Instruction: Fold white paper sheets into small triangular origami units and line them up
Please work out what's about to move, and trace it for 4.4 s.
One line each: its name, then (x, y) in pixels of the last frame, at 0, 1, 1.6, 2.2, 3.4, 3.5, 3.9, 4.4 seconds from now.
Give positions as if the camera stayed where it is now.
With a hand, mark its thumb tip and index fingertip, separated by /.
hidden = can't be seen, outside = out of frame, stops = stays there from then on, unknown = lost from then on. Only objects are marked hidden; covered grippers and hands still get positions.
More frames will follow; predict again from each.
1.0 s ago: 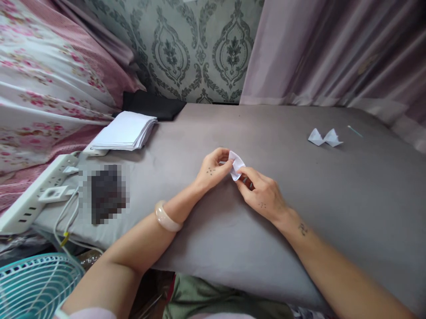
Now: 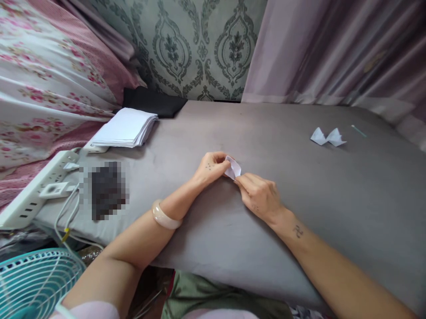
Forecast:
small white folded origami unit: (233, 168) (233, 168) (232, 167) (233, 165) (302, 135) stops
left hand: (229, 164)/(236, 163) (231, 162)/(235, 160) (228, 161)/(233, 159) (235, 157)/(237, 158) (240, 159)/(237, 162) (240, 159)/(238, 162) (240, 161)/(237, 163) (243, 163)/(238, 165)
right hand: (241, 181)/(239, 188) (238, 182)/(237, 184) (236, 181)/(237, 188) (236, 179)/(234, 180) (310, 142)/(305, 139) (315, 143)/(313, 136) (314, 159)/(308, 155) (300, 163)/(293, 164)

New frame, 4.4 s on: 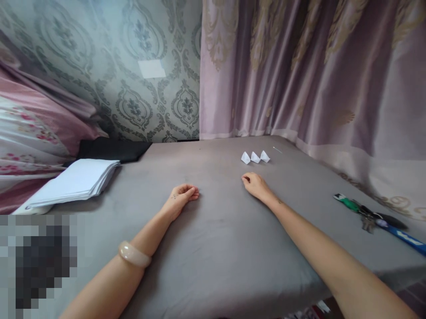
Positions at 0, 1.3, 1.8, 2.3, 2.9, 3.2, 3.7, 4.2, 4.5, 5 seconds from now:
white paper sheet: (77, 179) (79, 175) (83, 173) (87, 172) (168, 158) (188, 190) (204, 199) (205, 190) stops
left hand: (199, 188)/(197, 191) (76, 194)/(72, 179) (73, 190)/(75, 180) (68, 179)/(81, 172) (145, 173)/(146, 168) (178, 209)/(176, 195) (194, 233)/(194, 226) (181, 211)/(188, 199) (190, 195)/(187, 196) (189, 197)/(188, 188)

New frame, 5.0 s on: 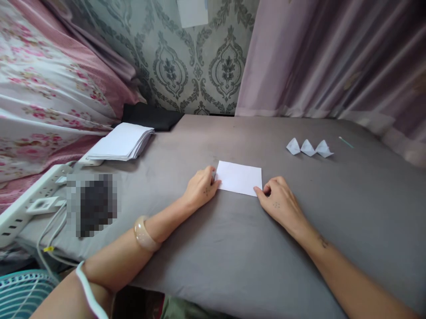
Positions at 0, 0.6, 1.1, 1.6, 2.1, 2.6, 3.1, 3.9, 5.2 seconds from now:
left hand: (219, 182)/(219, 172) (236, 194)/(235, 186) (230, 188)/(236, 188) (218, 186)/(226, 186) (229, 182)/(225, 186) (228, 180)/(223, 186) (226, 179)/(223, 187) (228, 182)/(234, 182) (227, 188)/(226, 178)
right hand: (257, 188)/(264, 194) (260, 197)/(255, 199) (243, 201)/(242, 205) (262, 200)/(250, 185) (255, 183)/(256, 191) (252, 181)/(258, 190) (251, 182)/(259, 191) (251, 182)/(251, 178) (263, 191)/(260, 178)

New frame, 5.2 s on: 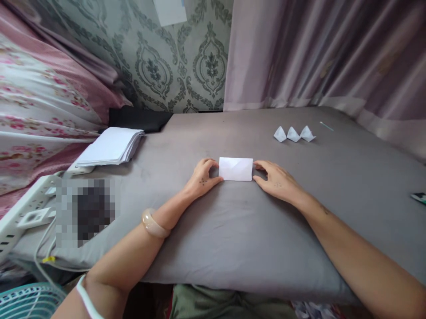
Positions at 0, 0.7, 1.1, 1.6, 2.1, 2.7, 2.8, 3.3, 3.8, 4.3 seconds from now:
white paper sheet: (236, 169) (224, 163) (224, 164) (221, 157) (227, 161) (224, 159) (223, 160) (227, 177) (234, 174) (235, 175)
left hand: (222, 178)/(219, 169) (218, 174)/(220, 177) (219, 180)/(226, 173) (216, 159)/(218, 156) (212, 158)/(215, 155) (212, 161)/(214, 156) (212, 161)/(214, 156) (213, 161)/(210, 157) (216, 162)/(212, 163) (214, 161)/(212, 165)
right hand: (255, 177)/(252, 166) (250, 181)/(238, 167) (242, 177)/(231, 175) (252, 156)/(246, 157) (242, 167)/(244, 163) (244, 166)/(243, 167) (244, 166)/(243, 168) (248, 170)/(246, 174) (254, 164)/(253, 167) (255, 163)/(255, 168)

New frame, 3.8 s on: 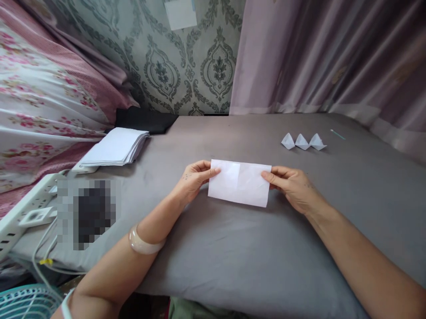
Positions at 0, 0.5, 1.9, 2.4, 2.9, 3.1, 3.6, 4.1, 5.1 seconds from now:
white paper sheet: (240, 183) (240, 184) (239, 181) (233, 180) stops
left hand: (220, 170)/(217, 170) (219, 168)/(216, 172) (219, 167)/(217, 172) (215, 171)/(214, 172) (217, 172)/(222, 172) (218, 174)/(222, 177) (223, 178)/(223, 176) (217, 191)/(223, 176) (218, 188)/(221, 177)
right hand: (261, 174)/(259, 176) (262, 172)/(262, 177) (259, 167)/(256, 173) (248, 169)/(250, 173) (247, 171)/(241, 171) (245, 171)/(240, 174) (238, 180)/(239, 180) (242, 191)/(240, 176) (223, 189)/(240, 175)

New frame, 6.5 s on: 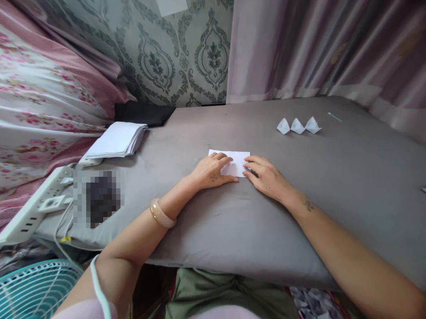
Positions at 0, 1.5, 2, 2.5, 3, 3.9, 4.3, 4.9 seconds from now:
white paper sheet: (232, 163) (234, 160) (239, 161) (222, 153) stops
left hand: (237, 180)/(233, 162) (217, 166)/(225, 160) (220, 159)/(227, 158) (211, 153)/(210, 155) (202, 159)/(206, 154) (214, 164)/(214, 167) (213, 164)/(212, 168) (207, 167)/(212, 167)
right hand: (246, 172)/(239, 168) (246, 166)/(256, 169) (265, 162)/(261, 146) (246, 164)/(241, 144) (239, 166)/(229, 165) (233, 159)/(237, 164) stops

